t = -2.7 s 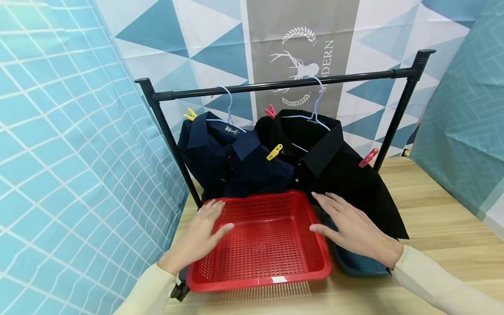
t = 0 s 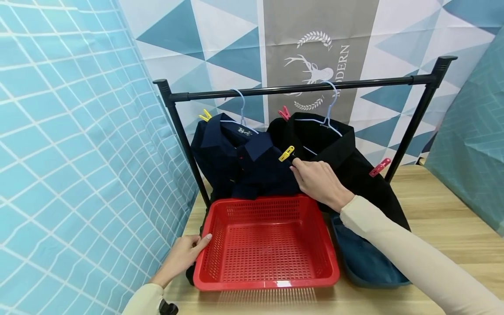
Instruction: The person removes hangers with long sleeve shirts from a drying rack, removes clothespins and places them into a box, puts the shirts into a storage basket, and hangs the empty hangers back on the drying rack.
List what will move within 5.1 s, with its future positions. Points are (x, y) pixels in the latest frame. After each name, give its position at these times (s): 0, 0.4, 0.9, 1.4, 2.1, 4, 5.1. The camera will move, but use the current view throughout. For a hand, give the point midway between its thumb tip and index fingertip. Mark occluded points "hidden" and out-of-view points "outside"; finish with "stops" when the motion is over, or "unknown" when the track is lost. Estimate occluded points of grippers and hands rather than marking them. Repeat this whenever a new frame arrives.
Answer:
navy blue shirt: (246, 164) (247, 162) (252, 158) (261, 165) (263, 178) (257, 231) (261, 229)
light blue hanger: (243, 123) (241, 122) (251, 109) (259, 119) (267, 136) (263, 222) (262, 221)
yellow clothespin: (287, 154) (289, 148) (306, 141) (322, 150) (346, 168) (322, 238) (321, 234)
yellow clothespin: (206, 116) (203, 120) (203, 107) (200, 116) (189, 141) (206, 236) (205, 241)
left hand: (201, 246) (199, 245) (198, 245) (197, 245) (196, 245) (174, 259) (196, 260)
right hand: (292, 172) (296, 167) (310, 158) (326, 169) (351, 190) (329, 255) (328, 249)

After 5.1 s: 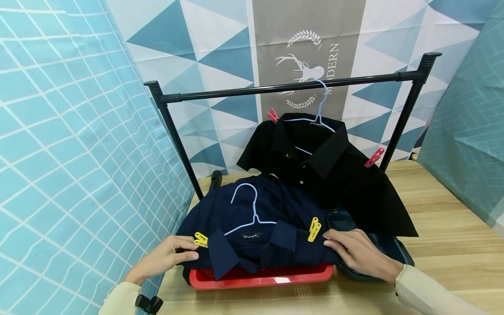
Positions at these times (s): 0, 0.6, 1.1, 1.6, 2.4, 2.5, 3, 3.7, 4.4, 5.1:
yellow clothespin: (314, 229) (314, 229) (313, 233) (313, 235) (315, 238) (315, 238) (320, 234) (329, 225) (347, 226) (365, 236)
right hand: (322, 245) (318, 232) (314, 230) (313, 234) (317, 238) (318, 238) (326, 233) (332, 226) (350, 227) (364, 238)

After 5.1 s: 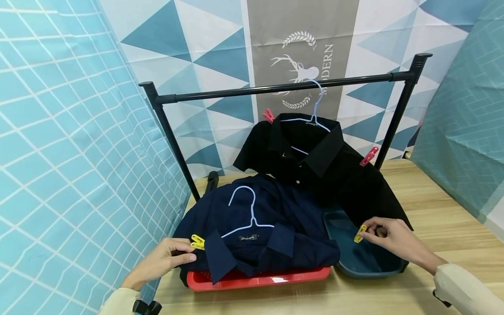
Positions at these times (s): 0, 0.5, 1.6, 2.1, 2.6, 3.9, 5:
navy blue shirt: (255, 229) (255, 229) (255, 227) (255, 227) (255, 228) (255, 240) (259, 218)
light blue hanger: (253, 223) (253, 223) (254, 221) (254, 221) (254, 221) (251, 194) (254, 220)
yellow clothespin: (361, 234) (365, 241) (360, 247) stops
right hand: (360, 236) (362, 241) (358, 242) (343, 232) (316, 227) (221, 231) (192, 248)

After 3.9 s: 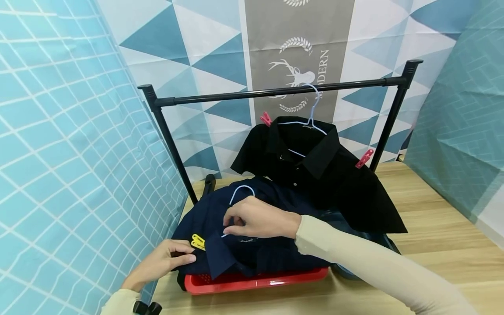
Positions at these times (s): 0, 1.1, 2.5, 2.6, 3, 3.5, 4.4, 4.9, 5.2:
navy blue shirt: (254, 242) (257, 220) (258, 220) (257, 220) (252, 247) (253, 241) (252, 232) stops
light blue hanger: (249, 196) (252, 221) (253, 221) (253, 221) (252, 211) (249, 190) (251, 222) stops
yellow clothespin: (198, 242) (195, 241) (190, 239) (188, 239) (200, 235) (224, 226) (255, 219) (271, 216) (278, 216)
right hand: (219, 232) (191, 250) (182, 247) (179, 248) (189, 241) (212, 226) (248, 216) (265, 211) (275, 210)

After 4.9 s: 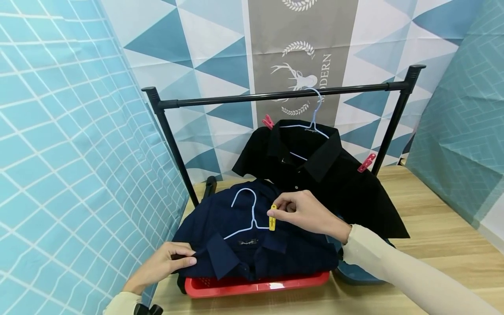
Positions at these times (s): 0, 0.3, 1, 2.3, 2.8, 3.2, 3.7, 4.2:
yellow clothespin: (272, 219) (280, 219) (306, 221) (336, 238) (346, 250) (353, 259) (358, 260) (360, 263)
right hand: (267, 214) (276, 213) (305, 212) (334, 231) (342, 244) (346, 258) (351, 262) (346, 253)

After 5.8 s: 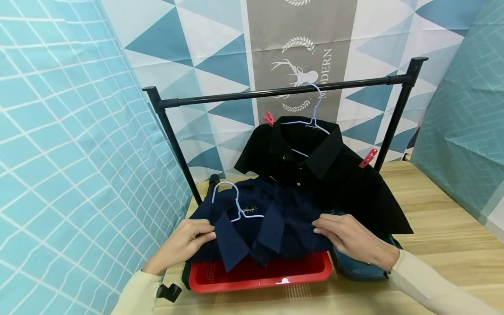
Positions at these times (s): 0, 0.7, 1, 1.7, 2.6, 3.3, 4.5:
light blue hanger: (240, 214) (232, 213) (228, 216) (223, 214) (229, 215) (232, 214) (239, 215)
left hand: (208, 241) (206, 227) (204, 227) (196, 228) (198, 226) (203, 220) (209, 220)
right hand: (312, 233) (305, 231) (303, 234) (319, 229) (311, 233) (312, 245) (301, 252)

